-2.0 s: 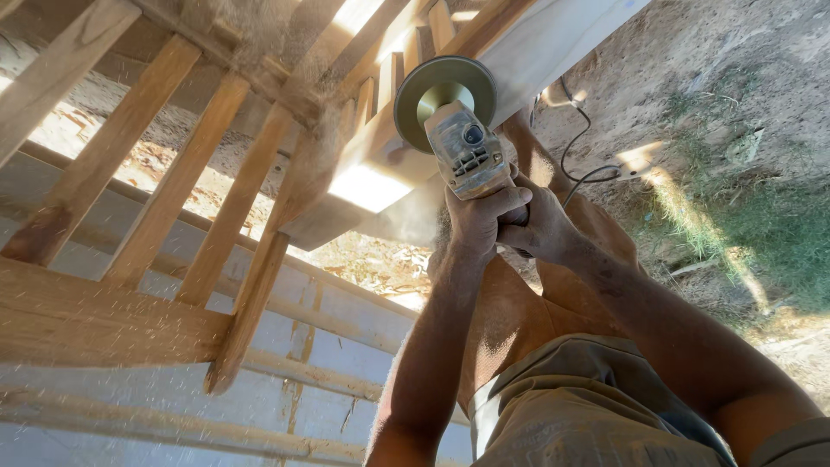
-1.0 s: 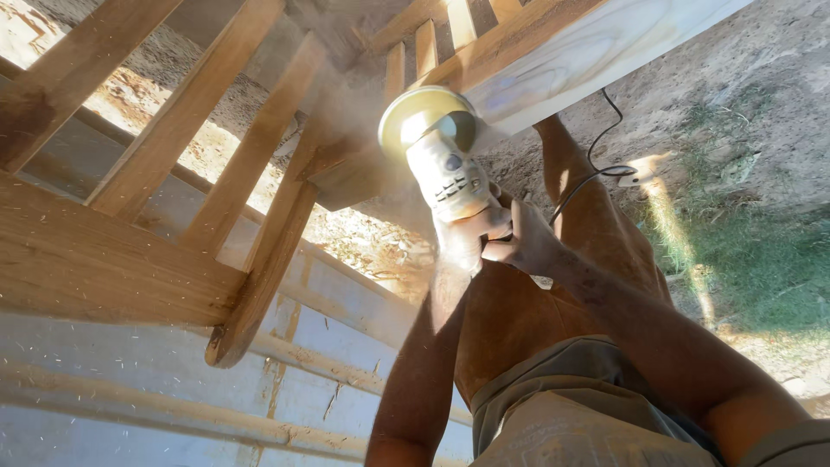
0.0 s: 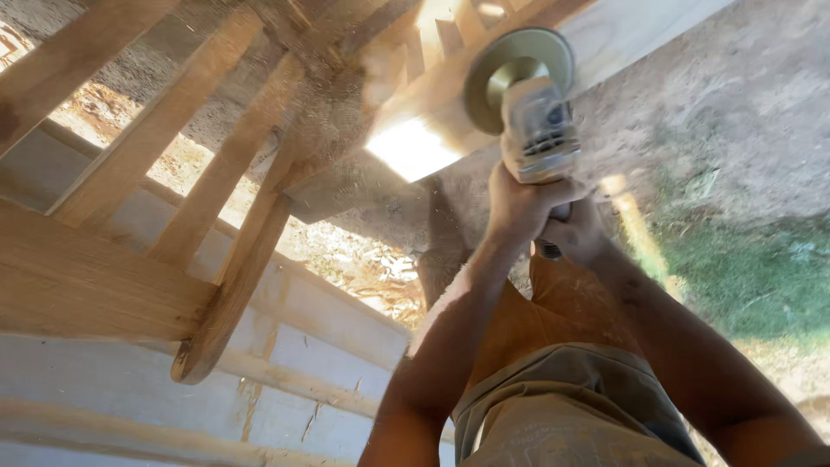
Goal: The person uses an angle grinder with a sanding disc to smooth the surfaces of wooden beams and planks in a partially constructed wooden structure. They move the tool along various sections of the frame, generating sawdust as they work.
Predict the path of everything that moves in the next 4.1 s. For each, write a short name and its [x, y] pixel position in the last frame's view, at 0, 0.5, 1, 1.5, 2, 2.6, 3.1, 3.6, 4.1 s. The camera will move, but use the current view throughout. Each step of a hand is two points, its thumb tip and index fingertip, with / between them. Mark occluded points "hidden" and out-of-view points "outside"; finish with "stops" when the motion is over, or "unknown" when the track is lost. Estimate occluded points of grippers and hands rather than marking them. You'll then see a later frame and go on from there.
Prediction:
angle grinder with sanding disc: [537, 130] [440, 181] [611, 104] [519, 161] [419, 214] [431, 223] [731, 72] [595, 119] [456, 183]
left hand: [584, 187]/[569, 156] [489, 229]/[476, 195] [651, 170]/[624, 138] [553, 209]/[548, 183] [447, 254]/[440, 225] [477, 260]/[456, 219] [780, 135]/[746, 116] [636, 178]/[616, 144] [492, 239]/[490, 210]
right hand: [540, 221]/[536, 192] [463, 255]/[469, 212] [588, 211]/[582, 175] [519, 244]/[517, 212] [441, 275]/[443, 232] [467, 278]/[475, 243] [696, 179]/[684, 149] [583, 211]/[578, 175] [465, 257]/[461, 221]

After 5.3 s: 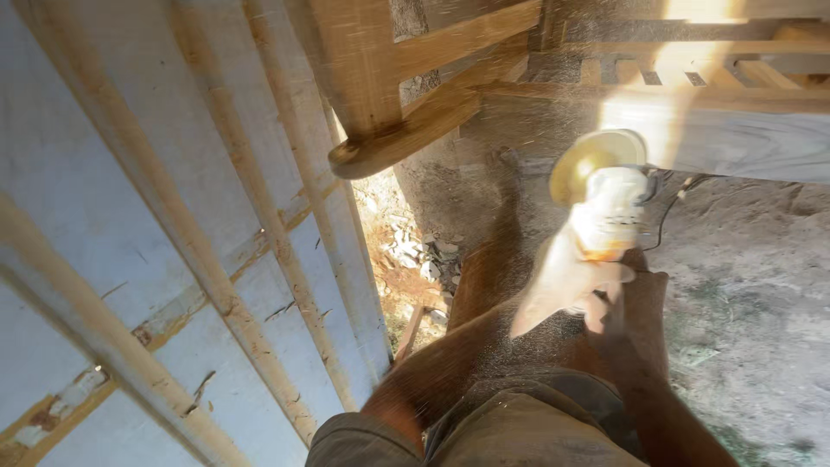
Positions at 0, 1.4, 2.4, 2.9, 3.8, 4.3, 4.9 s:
angle grinder with sanding disc: [610, 211] [468, 184] [434, 202] [427, 127] [327, 89] [315, 80] [365, 90]
left hand: [632, 272]/[616, 217] [497, 238]/[463, 208] [459, 262]/[436, 223] [491, 195]/[495, 152] [335, 82]/[344, 41] [320, 64]/[328, 20] [391, 77]/[371, 38]
right hand: [582, 282]/[602, 266] [490, 269]/[478, 259] [449, 293]/[450, 260] [512, 289]/[521, 233] [391, 152]/[392, 52] [387, 140]/[378, 25] [478, 108]/[435, 37]

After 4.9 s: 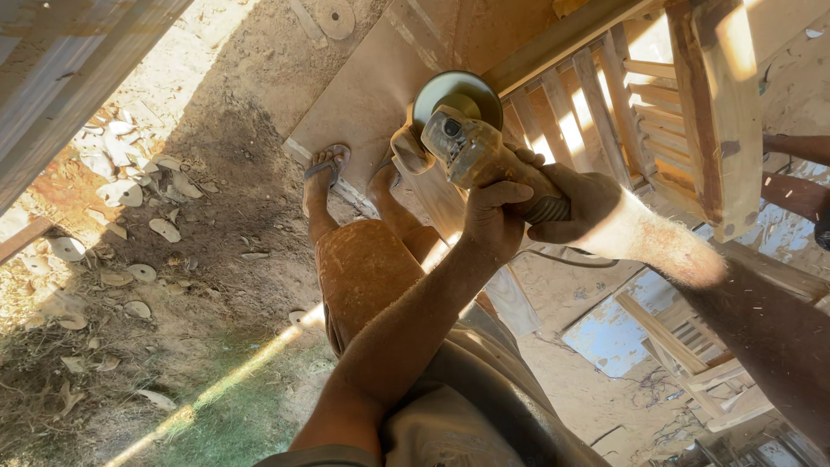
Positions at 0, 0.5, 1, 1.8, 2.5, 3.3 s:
angle grinder with sanding disc: [475, 153] [489, 162] [492, 173] [491, 125] [504, 138] outside
left hand: [526, 193]/[519, 155] [551, 206]/[537, 160] [554, 209]/[541, 167] [547, 150]/[547, 134] [570, 163]/[569, 159] outside
right hand: [534, 237]/[532, 185] [553, 226]/[548, 164] [556, 230]/[546, 168] [551, 211]/[549, 134] [577, 235]/[566, 191] outside

